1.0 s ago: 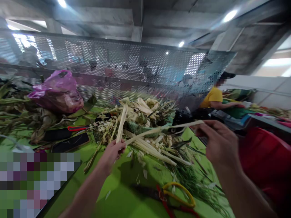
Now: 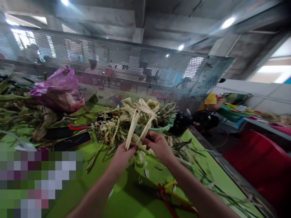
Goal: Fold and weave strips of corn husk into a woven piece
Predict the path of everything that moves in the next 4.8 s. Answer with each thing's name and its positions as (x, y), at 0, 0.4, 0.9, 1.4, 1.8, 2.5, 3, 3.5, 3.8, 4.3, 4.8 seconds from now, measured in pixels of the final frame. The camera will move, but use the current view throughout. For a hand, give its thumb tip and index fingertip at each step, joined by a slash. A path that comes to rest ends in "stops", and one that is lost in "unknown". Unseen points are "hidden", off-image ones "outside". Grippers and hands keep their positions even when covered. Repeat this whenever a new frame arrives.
bunch of pale corn husk strips: (134, 128) (135, 131) (137, 131) (137, 132) (143, 134) (128, 133) (120, 130) (104, 128) (112, 127) (124, 131) (129, 132)
left hand: (139, 146)/(135, 148) (138, 146)/(137, 145) (141, 147)/(138, 146) (140, 146)/(138, 145) (140, 149)/(138, 148) (138, 144)/(133, 145) (130, 138)/(126, 142) (118, 132)/(116, 135) (124, 134)/(121, 137) (136, 141)/(132, 142) (138, 144)/(134, 145)
right hand: (141, 138)/(143, 140) (142, 143)/(142, 143) (141, 146)/(138, 147) (141, 146)/(141, 146) (144, 139)/(146, 140) (140, 146)/(142, 148) (141, 147)/(141, 149) (168, 152)/(167, 151) (152, 154)/(155, 157) (137, 146)/(137, 146) (139, 147)/(140, 149)

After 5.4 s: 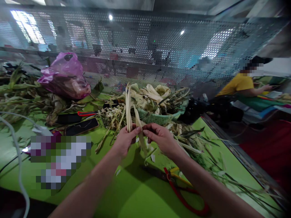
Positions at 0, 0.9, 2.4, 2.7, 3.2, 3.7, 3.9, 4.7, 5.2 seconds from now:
bunch of pale corn husk strips: (130, 117) (116, 115) (140, 117) (135, 115) (139, 118) (140, 118) (144, 119) (150, 126) (135, 115)
left hand: (142, 128)/(139, 129) (129, 120)/(126, 123) (147, 134)/(145, 130) (146, 133)/(142, 130) (146, 134)/(144, 131) (146, 135)/(144, 131) (146, 136)/(144, 133) (145, 136)/(146, 133) (143, 131)/(140, 129)
right hand: (144, 131)/(143, 131) (144, 135)/(144, 137) (147, 134)/(146, 133) (146, 134)/(146, 134) (146, 135)/(146, 135) (145, 135)/(146, 135) (145, 135)/(147, 137) (146, 134)/(148, 137) (148, 130)/(150, 132)

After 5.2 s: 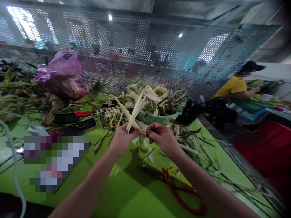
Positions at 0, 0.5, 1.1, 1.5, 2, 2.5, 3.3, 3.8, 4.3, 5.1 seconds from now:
bunch of pale corn husk strips: (134, 115) (123, 111) (137, 115) (138, 114) (138, 115) (138, 115) (144, 118) (151, 138) (133, 140) (137, 148)
left hand: (142, 131)/(139, 129) (135, 125)/(131, 126) (145, 133)/(142, 133) (145, 134)/(141, 134) (145, 134)/(140, 134) (145, 134)/(140, 135) (149, 139)/(143, 139) (153, 165)/(147, 156) (146, 164)/(139, 155) (151, 179)/(142, 169)
right hand: (146, 131)/(149, 132) (156, 123)/(157, 124) (146, 132)/(144, 130) (148, 131)/(146, 131) (148, 133)/(146, 132) (149, 134)/(146, 133) (153, 138)/(149, 137) (176, 149)/(174, 150) (153, 172)/(149, 168) (148, 173)/(148, 170)

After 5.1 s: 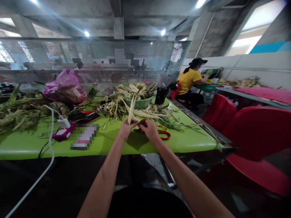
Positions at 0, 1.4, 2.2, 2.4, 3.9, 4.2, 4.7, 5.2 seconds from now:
bunch of pale corn husk strips: (131, 113) (122, 117) (123, 114) (122, 114) (126, 114) (125, 115) (132, 114) (139, 118)
left hand: (140, 122)/(136, 122) (126, 116)/(129, 118) (131, 118)/(132, 119) (129, 118)/(131, 118) (128, 116)/(131, 113) (127, 113)/(130, 110) (137, 115)/(135, 121) (140, 118)/(141, 124)
right hand: (140, 124)/(139, 124) (133, 133)/(132, 127) (135, 128)/(134, 126) (135, 128)/(134, 128) (135, 131)/(136, 136) (133, 133)/(135, 137) (137, 118)/(134, 114) (141, 114)/(141, 116)

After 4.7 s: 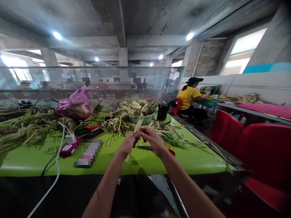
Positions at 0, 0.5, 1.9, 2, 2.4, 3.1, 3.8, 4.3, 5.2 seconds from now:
bunch of pale corn husk strips: (135, 131) (142, 136) (132, 133) (132, 133) (132, 132) (132, 130) (141, 132) (139, 131) (145, 132)
left hand: (140, 133)/(138, 138) (143, 136)/(144, 142) (130, 137)/(130, 139) (130, 137)/(130, 139) (130, 137)/(130, 140) (130, 134)/(131, 138) (142, 132)/(144, 136) (140, 132)/(142, 136) (147, 134)/(149, 138)
right hand: (140, 135)/(137, 131) (144, 132)/(144, 133) (187, 143)/(185, 142) (183, 141)/(183, 142) (174, 142)/(175, 143) (178, 128)/(178, 130) (149, 135)/(147, 133) (151, 137)/(151, 137) (150, 135)/(150, 136)

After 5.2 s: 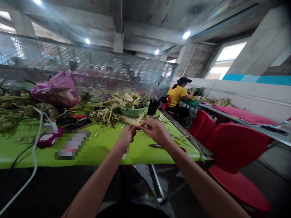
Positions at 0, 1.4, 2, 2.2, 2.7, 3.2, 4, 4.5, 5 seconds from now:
bunch of pale corn husk strips: (136, 124) (137, 135) (135, 132) (136, 134) (136, 130) (135, 133) (139, 132) (133, 140) (128, 149)
left hand: (138, 126)/(139, 130) (136, 134)/(137, 139) (134, 131)/(135, 136) (134, 135)/(135, 139) (136, 133)/(138, 137) (134, 133)/(135, 137) (140, 134)/(138, 139) (135, 139)/(136, 135) (135, 137)/(136, 137)
right hand: (141, 127)/(140, 128) (141, 137)/(139, 138) (139, 136)/(137, 136) (140, 137)/(139, 138) (140, 134)/(139, 134) (139, 136)/(137, 136) (138, 134)/(137, 134) (138, 131)/(141, 135) (134, 133)/(139, 137)

